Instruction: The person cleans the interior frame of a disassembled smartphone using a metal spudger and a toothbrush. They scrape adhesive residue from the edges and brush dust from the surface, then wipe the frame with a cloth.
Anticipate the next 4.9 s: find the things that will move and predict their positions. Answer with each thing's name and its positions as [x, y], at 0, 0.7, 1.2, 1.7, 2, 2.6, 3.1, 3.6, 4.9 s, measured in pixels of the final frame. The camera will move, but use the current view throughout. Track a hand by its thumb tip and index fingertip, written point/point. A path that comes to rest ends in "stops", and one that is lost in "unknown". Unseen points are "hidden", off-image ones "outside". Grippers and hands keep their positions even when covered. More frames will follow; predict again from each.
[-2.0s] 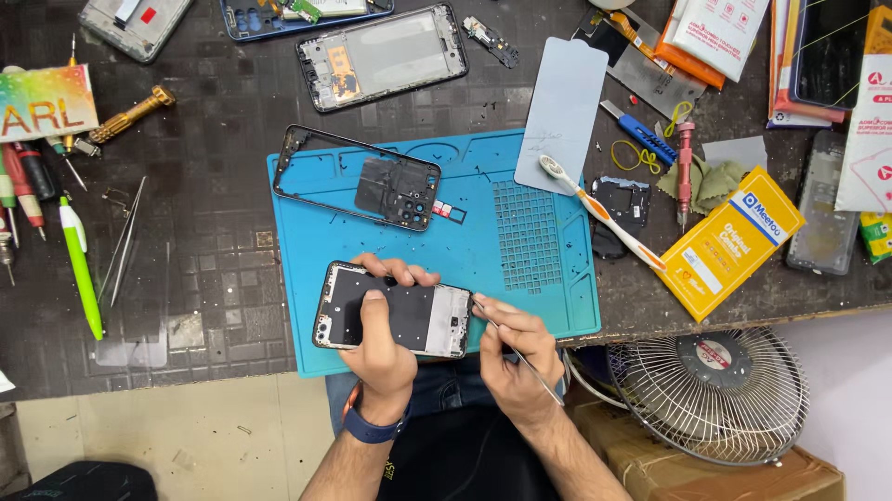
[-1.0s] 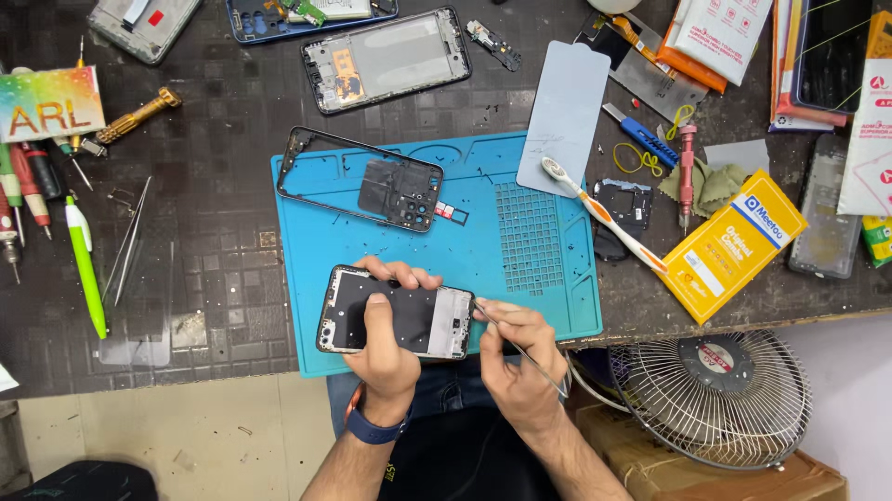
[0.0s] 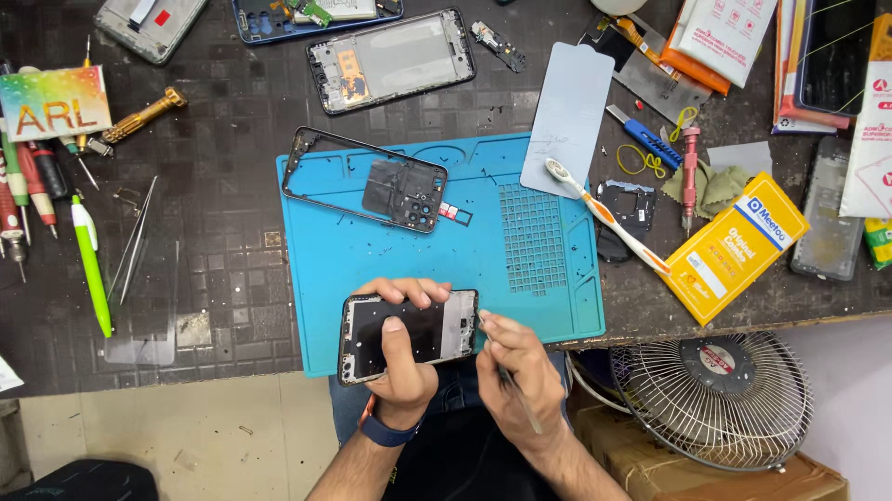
black and silver smartphone frame: [410, 331] [409, 335] [412, 336] [411, 335] [411, 334] [411, 334] [408, 337] [402, 331] [401, 359]
thin metal spudger: [511, 379] [507, 397] [509, 420] [529, 402] [542, 365] [524, 406] [510, 399] [530, 297] [517, 245]
white and orange toothbrush: [608, 218] [608, 218] [608, 218] [608, 218] [608, 218] [608, 218] [608, 218] [608, 218] [580, 385]
left hand: [399, 318]/[398, 292] [399, 321]/[395, 294] [403, 322]/[399, 293] [404, 323]/[397, 293] [404, 323]/[399, 293] [405, 325]/[398, 292] [403, 326]/[395, 293] [391, 324]/[386, 289] [358, 333]/[395, 295]
right hand: [482, 337]/[498, 344] [481, 360]/[493, 360] [480, 375]/[494, 382] [494, 374]/[514, 379] [502, 360]/[515, 363] [488, 370]/[507, 378] [483, 365]/[498, 372] [514, 301]/[525, 284] [555, 375]/[546, 375]

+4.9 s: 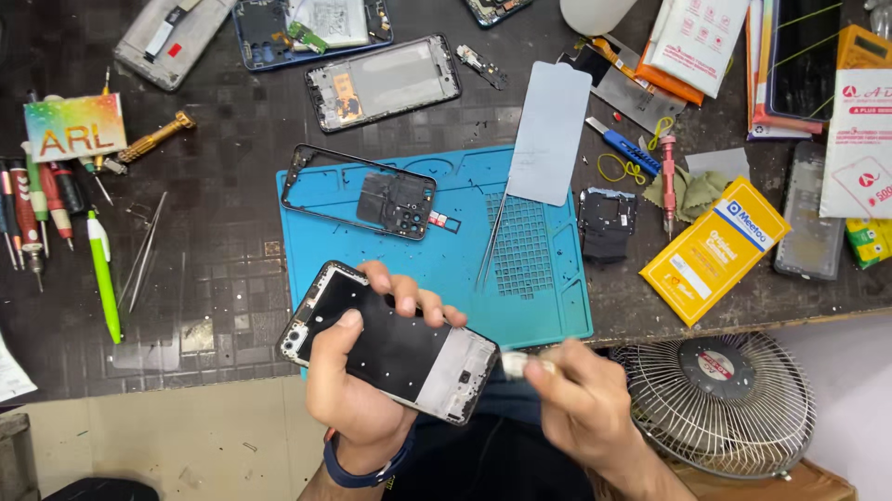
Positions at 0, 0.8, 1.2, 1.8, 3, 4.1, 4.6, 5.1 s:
black and silver smartphone frame: [390, 344] [392, 340] [399, 355] [423, 370] [439, 358] [435, 342] [423, 336] [450, 334]
white and orange toothbrush: [564, 379] [536, 414] [548, 413] [554, 382] [590, 429] [516, 407] [542, 398] [505, 392]
left hand: [351, 318]/[386, 287] [352, 332]/[385, 290] [358, 321]/[407, 281] [409, 346]/[460, 300] [392, 319]/[459, 288] [316, 367]/[424, 315] [304, 370]/[412, 310] [334, 369]/[426, 314]
right hand: [544, 373]/[531, 366] [516, 409]/[484, 386] [525, 410]/[505, 393] [524, 378]/[493, 359] [566, 417]/[559, 402] [506, 423]/[464, 393] [510, 407]/[470, 373] [492, 417]/[449, 384]

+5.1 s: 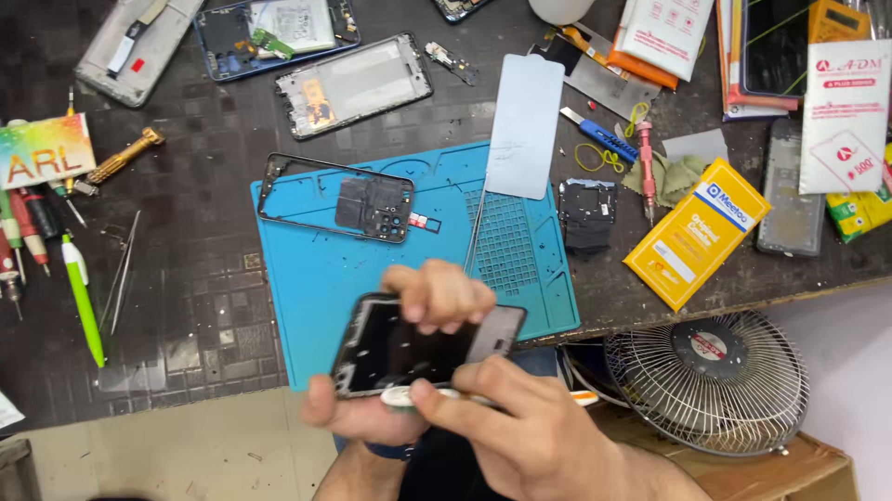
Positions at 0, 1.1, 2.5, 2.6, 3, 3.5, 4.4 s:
black and silver smartphone frame: [425, 347] [390, 342] [418, 338] [418, 336] [394, 358] [399, 349] [393, 353]
white and orange toothbrush: [491, 398] [575, 422] [514, 379] [488, 374] [587, 404] [606, 415] [553, 392]
left hand: [307, 392]/[402, 327] [239, 370]/[357, 322] [320, 342]/[426, 308] [320, 346]/[427, 314] [247, 363]/[371, 337] [255, 356]/[379, 322] [236, 369]/[361, 325]
right hand: [481, 423]/[432, 394] [564, 422]/[542, 402] [499, 399]/[451, 388] [475, 399]/[427, 390] [549, 408]/[528, 391] [555, 433]/[504, 410] [517, 397]/[493, 394]

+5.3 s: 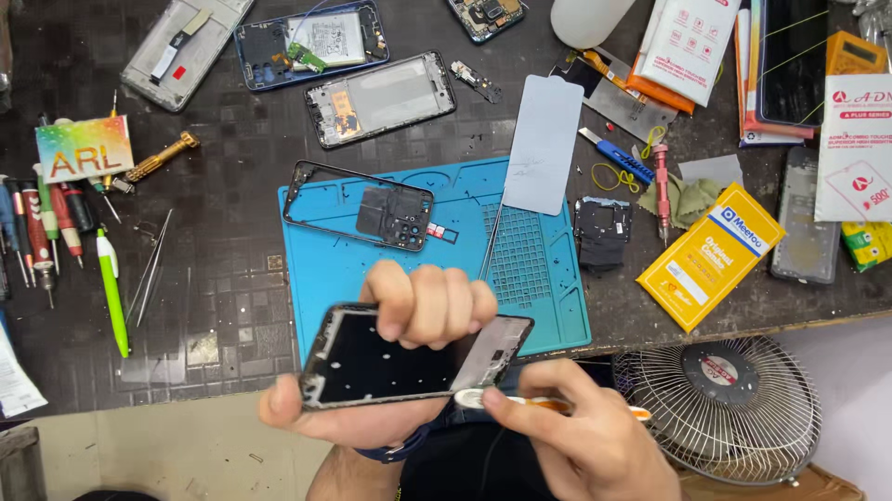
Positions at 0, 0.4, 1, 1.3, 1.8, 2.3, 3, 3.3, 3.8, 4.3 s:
black and silver smartphone frame: [413, 355] [404, 362] [398, 366] [401, 366] [412, 363] [412, 360] [444, 355] [451, 355] [475, 362] [506, 326]
white and orange toothbrush: [552, 405] [537, 401] [553, 393] [558, 398] [531, 406] [604, 419] [498, 416] [506, 412] [596, 313] [688, 283]
left hand: [275, 388]/[381, 334] [274, 406]/[373, 341] [263, 420]/[370, 347] [264, 408]/[368, 344] [273, 406]/[373, 342] [256, 385]/[356, 335] [311, 364]/[417, 327] [329, 364]/[421, 327] [301, 344]/[417, 341] [479, 317]/[549, 337]
right hand: [526, 424]/[486, 402] [524, 426]/[483, 403] [523, 413]/[483, 384] [529, 416]/[487, 388] [515, 423]/[475, 397] [574, 409]/[574, 401] [469, 420]/[432, 408] [481, 397]/[463, 385] [569, 321]/[559, 305] [645, 293]/[659, 254]

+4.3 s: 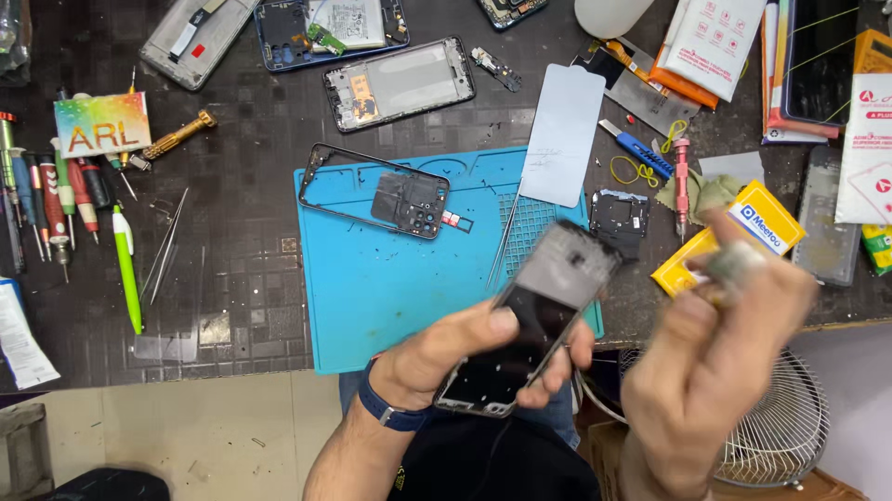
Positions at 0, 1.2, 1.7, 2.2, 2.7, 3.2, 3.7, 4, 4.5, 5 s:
black and silver smartphone frame: [527, 320] [436, 256] [403, 266] [418, 271] [424, 275] [395, 270] [388, 280] [385, 285] [383, 289] [399, 285]
white and orange toothbrush: [718, 285] [512, 391] [513, 405] [506, 399] [557, 390] [553, 401] [520, 419] [524, 417] [523, 409] [541, 397]
left hand: [502, 309]/[568, 334] [353, 282]/[463, 199] [329, 316]/[433, 195] [337, 316]/[441, 202] [334, 305]/[453, 210] [297, 298]/[416, 194] [294, 329]/[399, 199] [288, 337]/[424, 226] [300, 345]/[422, 240] [317, 343]/[441, 241]
right hand: [672, 294]/[689, 254] [497, 391]/[481, 366] [501, 403]/[473, 374] [502, 404]/[476, 378] [528, 379]/[524, 366] [525, 392]/[520, 385] [502, 392]/[499, 388] [498, 393]/[497, 387] [498, 392]/[493, 382] [499, 393]/[507, 399]

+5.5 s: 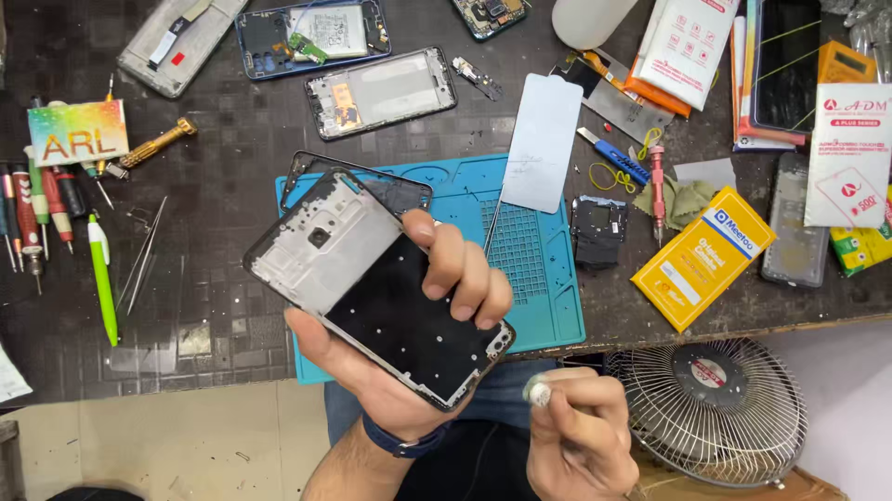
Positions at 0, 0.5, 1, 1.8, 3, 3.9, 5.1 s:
black and silver smartphone frame: [379, 291] [368, 299] [362, 303] [375, 317] [360, 336] [405, 325] [417, 310]
white and orange toothbrush: [569, 415] [530, 398] [551, 386] [543, 375] [588, 421] [567, 382] [585, 396]
left hand: [268, 317]/[424, 252] [256, 348]/[420, 277] [244, 340]/[409, 270] [286, 386]/[430, 288] [250, 376]/[413, 299] [329, 360]/[457, 288] [345, 311]/[461, 273]
right hand: [531, 399]/[552, 399] [491, 389]/[498, 398] [522, 373]/[536, 377] [511, 371]/[514, 375] [557, 396]/[571, 403] [543, 373]/[523, 353] [531, 382]/[510, 338]

